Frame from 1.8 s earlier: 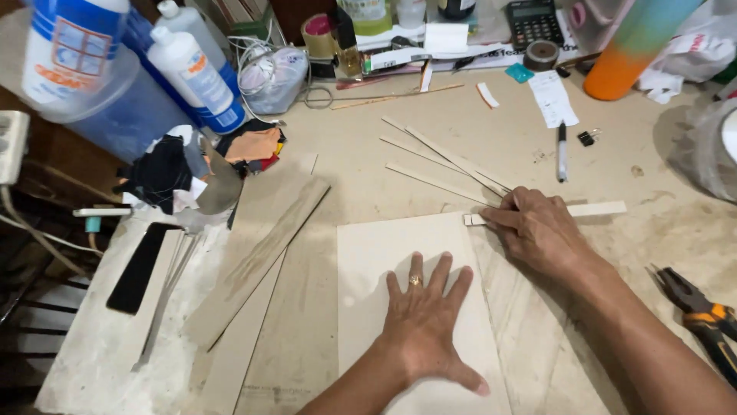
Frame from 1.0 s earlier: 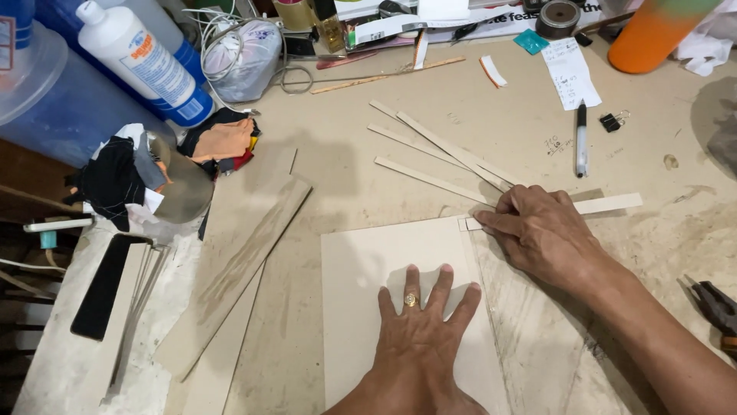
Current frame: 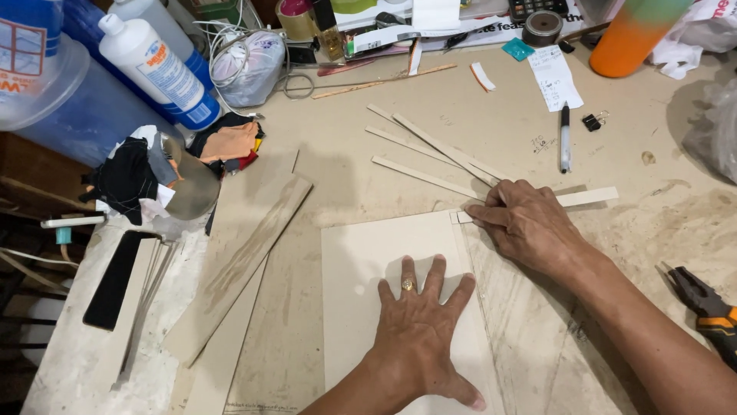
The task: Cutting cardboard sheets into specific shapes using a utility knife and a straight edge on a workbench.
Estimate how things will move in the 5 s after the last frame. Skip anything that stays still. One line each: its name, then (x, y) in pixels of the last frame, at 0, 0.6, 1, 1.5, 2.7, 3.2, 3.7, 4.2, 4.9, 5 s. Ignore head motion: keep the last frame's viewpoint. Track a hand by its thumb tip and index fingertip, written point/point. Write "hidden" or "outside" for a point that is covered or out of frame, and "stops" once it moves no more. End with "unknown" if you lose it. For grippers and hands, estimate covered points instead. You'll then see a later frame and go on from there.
marked cardboard measuring strip: (561, 201) (560, 203) (558, 201) (558, 199) outside outside outside outside stops
left hand: (475, 414)/(470, 276) outside/(471, 278) outside/(470, 279) (476, 412)/(471, 278) outside/(469, 276) outside/(470, 276) outside/(472, 277) outside/(471, 276) (505, 412)/(472, 277) (505, 413)/(473, 277)
right hand: (482, 222)/(467, 214) (482, 224)/(467, 211) (481, 223)/(467, 212) (482, 224)/(466, 215) outside/(528, 408) outside/(517, 407) outside/(517, 408) stops

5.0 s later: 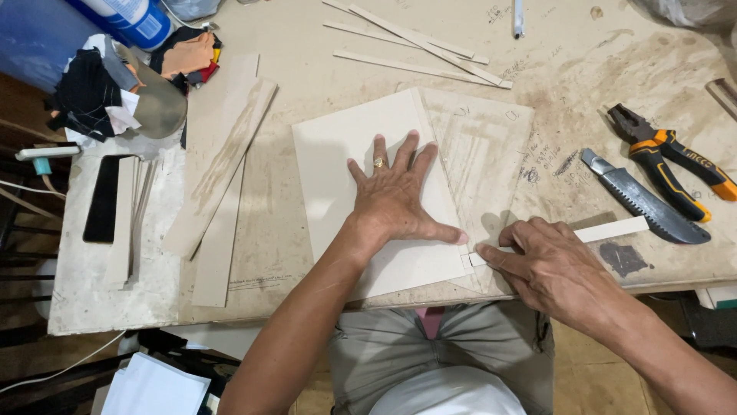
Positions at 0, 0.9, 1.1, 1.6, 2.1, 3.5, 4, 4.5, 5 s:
large cardboard sheet: (379, 190) (379, 191) (382, 192) (379, 200) (383, 205) (378, 200) (379, 198) (380, 198) (385, 197)
marked cardboard measuring strip: (579, 235) (581, 235) (585, 233) (575, 164) (590, 163) (572, 170) stops
utility knife: (643, 202) (643, 202) (643, 202) (643, 202) (676, 158) (391, 97) (382, 116) (437, 223) (482, 303)
left hand: (464, 245)/(434, 145) (464, 245)/(434, 146) (449, 256)/(434, 149) (444, 239)/(425, 135) (446, 243)/(415, 135) (439, 237)/(416, 129) (438, 234)/(416, 136) (443, 237)/(417, 128) (448, 238)/(418, 131)
right hand: (504, 267)/(480, 252) (500, 268)/(481, 254) (499, 274)/(485, 261) (653, 198)/(654, 214) (682, 211)/(672, 164) (433, 125)/(435, 91) (437, 150)/(433, 121) (472, 267)/(476, 219) (504, 360)/(504, 298)

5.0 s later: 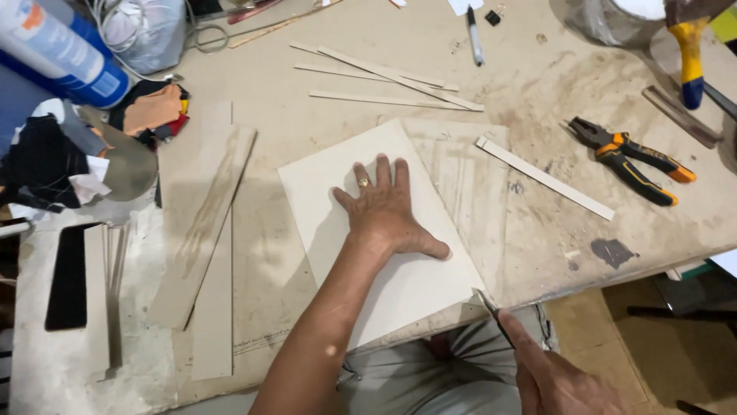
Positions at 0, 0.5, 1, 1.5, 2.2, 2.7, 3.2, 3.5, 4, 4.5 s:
utility knife: (500, 320) (471, 234) (387, 133) (384, 135) (433, 234) (496, 320) (536, 298) (410, 154) (385, 134) (390, 151)
right hand: (518, 369)/(505, 307) (494, 249)/(483, 202) (418, 152)/(408, 123) (412, 152)/(402, 129) (457, 238)/(442, 205) (513, 345)/(499, 288) (536, 298)/(534, 245) (431, 171)/(421, 141) (413, 154)/(404, 127) (420, 164)/(405, 142)

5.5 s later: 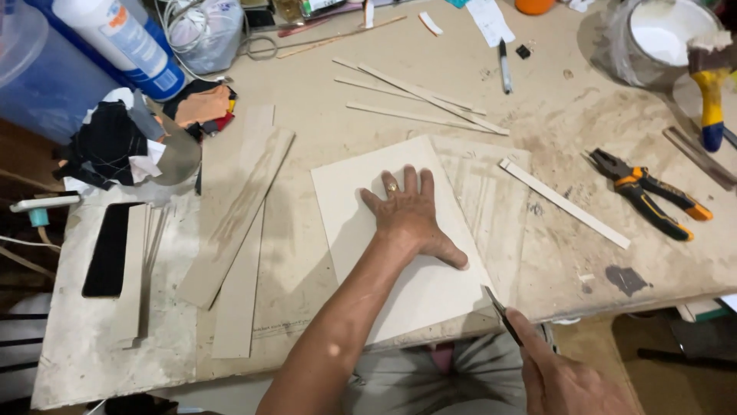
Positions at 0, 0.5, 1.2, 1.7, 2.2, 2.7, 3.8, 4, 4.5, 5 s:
large cardboard sheet: (398, 236) (397, 236) (398, 236) (395, 236) (397, 237) (394, 244) (369, 244) (307, 281) (303, 294) (303, 294)
marked cardboard measuring strip: (564, 203) (564, 203) (564, 203) (564, 203) (564, 203) (564, 203) (564, 203) (564, 203) (535, 188) (546, 193)
utility knife: (508, 323) (557, 316) (434, 141) (439, 164) (524, 352) (539, 298) (611, 280) (595, 278) (574, 264) (574, 264)
narrow cardboard strip: hidden hidden hidden hidden hidden hidden (454, 226) (454, 226) (454, 226) (397, 163)
left hand: (464, 269)/(425, 170) (464, 267)/(426, 168) (467, 268)/(422, 178) (465, 268)/(422, 176) (463, 267)/(424, 169) (462, 271)/(425, 171) (308, 292)/(288, 269) (249, 323)/(234, 301) (397, 231)/(367, 201) (384, 177)/(387, 172)
right hand: (524, 358)/(515, 305) (551, 343)/(542, 287) (442, 168)/(436, 145) (452, 188)/(441, 165) (535, 380)/(520, 317) (482, 300)/(511, 235) (549, 253)/(542, 221) (563, 269)/(568, 243) (566, 189)/(553, 167) (559, 199)/(547, 184)

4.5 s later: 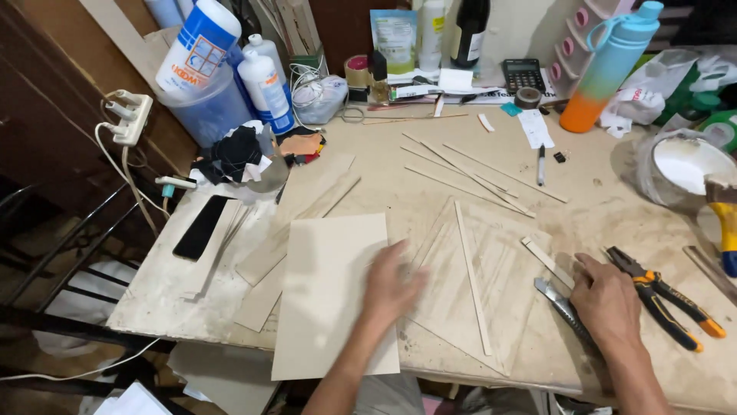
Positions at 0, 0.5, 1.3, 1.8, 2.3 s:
marked cardboard measuring strip: (558, 271) (567, 276) (524, 304) (531, 310) (557, 407)
narrow cardboard strip: (472, 277) (439, 219) (450, 346) (462, 338) (468, 348)
left hand: (426, 271)/(407, 242) (426, 230)/(429, 226) (471, 319)/(481, 282) (469, 311)/(469, 276) (432, 283)/(425, 275)
right hand: (586, 277)/(578, 256) (578, 283)/(569, 268) (530, 318)/(529, 297) (525, 327)/(527, 294) outside

